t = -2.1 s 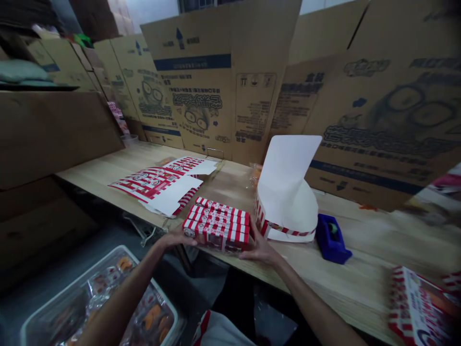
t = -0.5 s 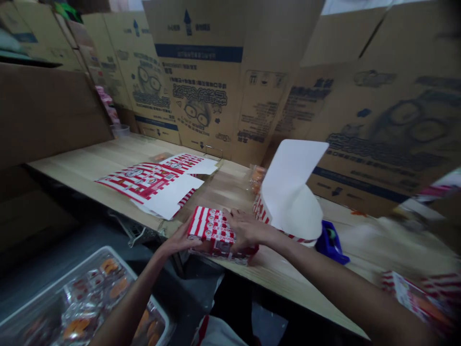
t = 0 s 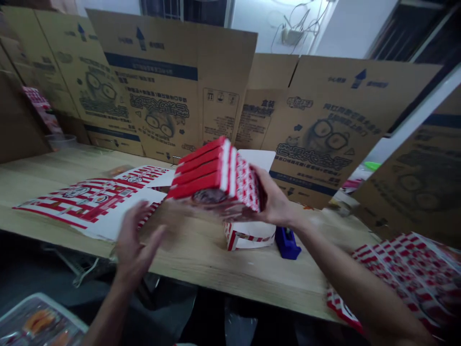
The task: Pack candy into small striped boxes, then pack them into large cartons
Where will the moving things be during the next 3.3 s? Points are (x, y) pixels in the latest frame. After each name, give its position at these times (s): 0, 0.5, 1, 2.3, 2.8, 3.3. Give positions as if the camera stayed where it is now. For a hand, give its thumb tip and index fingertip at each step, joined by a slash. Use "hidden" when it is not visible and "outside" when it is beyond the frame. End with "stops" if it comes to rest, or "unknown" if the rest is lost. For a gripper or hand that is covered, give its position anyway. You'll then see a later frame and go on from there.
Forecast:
stack of small red-striped candy boxes: (215, 181) (256, 206) (254, 222) hidden (257, 233) (258, 235)
large red-and-white striped carton with lid: (251, 226) (251, 226) (253, 229) (255, 241) (261, 235) (261, 235)
left hand: (172, 230)/(154, 201) (228, 227)/(231, 218) (225, 224)/(225, 216) (229, 248)/(256, 258) (242, 257)/(244, 264) (272, 219)/(261, 222)
right hand: (241, 217)/(245, 164) (271, 218)/(267, 189) (266, 233)/(250, 210) unknown

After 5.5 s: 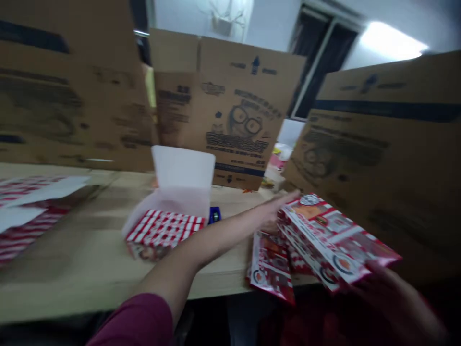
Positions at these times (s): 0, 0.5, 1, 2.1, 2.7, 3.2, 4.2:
stack of small red-striped candy boxes: (164, 231) (164, 231) (164, 231) (164, 231) (164, 231) (164, 231) (162, 241)
stack of small red-striped candy boxes: (333, 240) (297, 249) outside (1, 285) (30, 274) (8, 281) (170, 196)
right hand: (363, 269)/(363, 261) (333, 257)/(334, 253) (198, 334)/(204, 280) (25, 331)/(35, 260) (61, 288)/(52, 248) (43, 286)/(33, 243) (187, 192)/(177, 176)

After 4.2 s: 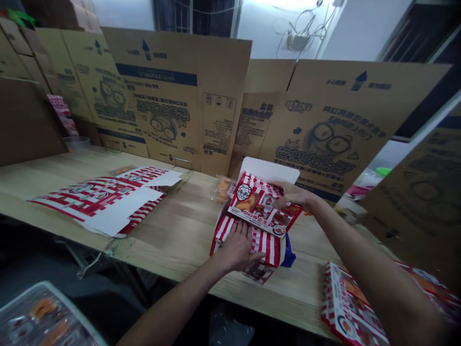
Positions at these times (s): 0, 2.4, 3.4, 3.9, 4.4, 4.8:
stack of small red-striped candy boxes: (264, 205) (253, 206) (246, 210) (248, 214) (252, 222) (252, 222)
right hand: (277, 204)/(262, 186) (265, 206)/(259, 186) (261, 219)/(252, 197) (243, 213)/(242, 201) (233, 226)/(238, 209) (272, 213)/(268, 202)

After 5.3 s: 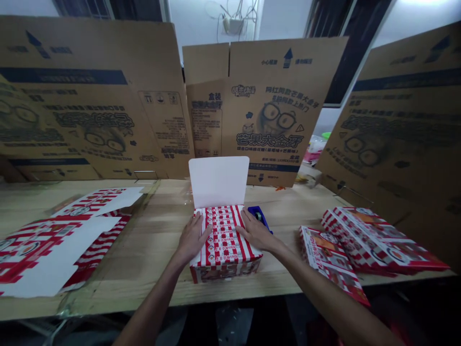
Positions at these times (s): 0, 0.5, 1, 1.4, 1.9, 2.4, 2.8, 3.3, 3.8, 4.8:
left hand: (210, 225)/(206, 216) (204, 219)/(191, 197) (203, 225)/(204, 220) (216, 263)/(218, 238) (217, 267)/(219, 244) (212, 263)/(217, 244) (211, 252)/(216, 239) (218, 269)/(219, 243) (226, 265)/(228, 243) (252, 252)/(267, 235)
right hand: (236, 226)/(239, 211) (242, 216)/(243, 193) (243, 220)/(238, 213) (240, 263)/(233, 231) (241, 270)/(233, 236) (240, 259)/(232, 238) (244, 246)/(232, 235) (246, 255)/(235, 242) (255, 262)/(250, 237) (247, 259)/(265, 230)

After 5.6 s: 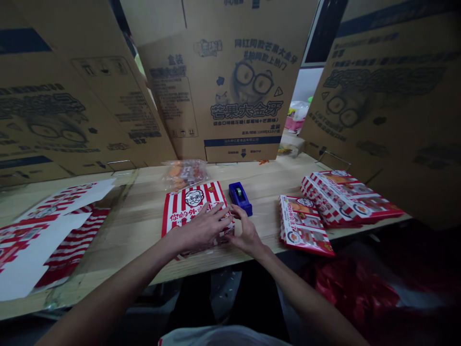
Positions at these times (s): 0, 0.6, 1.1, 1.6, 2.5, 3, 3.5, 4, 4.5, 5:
large red-and-white striped carton with lid: (197, 218) (195, 217) (194, 217) (192, 216) (192, 215) (189, 217) (190, 216) (191, 217) (190, 219) (182, 222)
piece of clear tape: hidden hidden hidden hidden hidden hidden hidden (243, 213) (187, 222) hidden
left hand: (217, 232)/(231, 224) (224, 231)/(229, 223) (198, 239)/(200, 229) (191, 240)/(191, 231) (188, 235)/(187, 229) (186, 234)/(185, 228) (185, 235)/(185, 227) (186, 234)/(185, 228) (186, 236)/(186, 229) (193, 232)/(186, 228)
right hand: (225, 233)/(234, 206) (221, 234)/(232, 206) (226, 232)/(217, 223) (220, 230)/(213, 228) (252, 203)/(251, 200) (243, 202)/(246, 205) unknown

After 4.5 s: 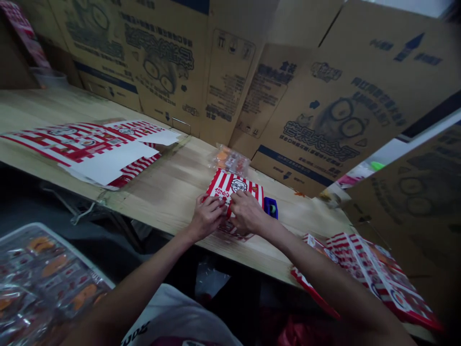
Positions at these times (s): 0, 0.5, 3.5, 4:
left hand: (224, 215)/(228, 210) (233, 216)/(229, 209) outside outside
right hand: (230, 217)/(233, 214) (248, 213)/(245, 201) unknown

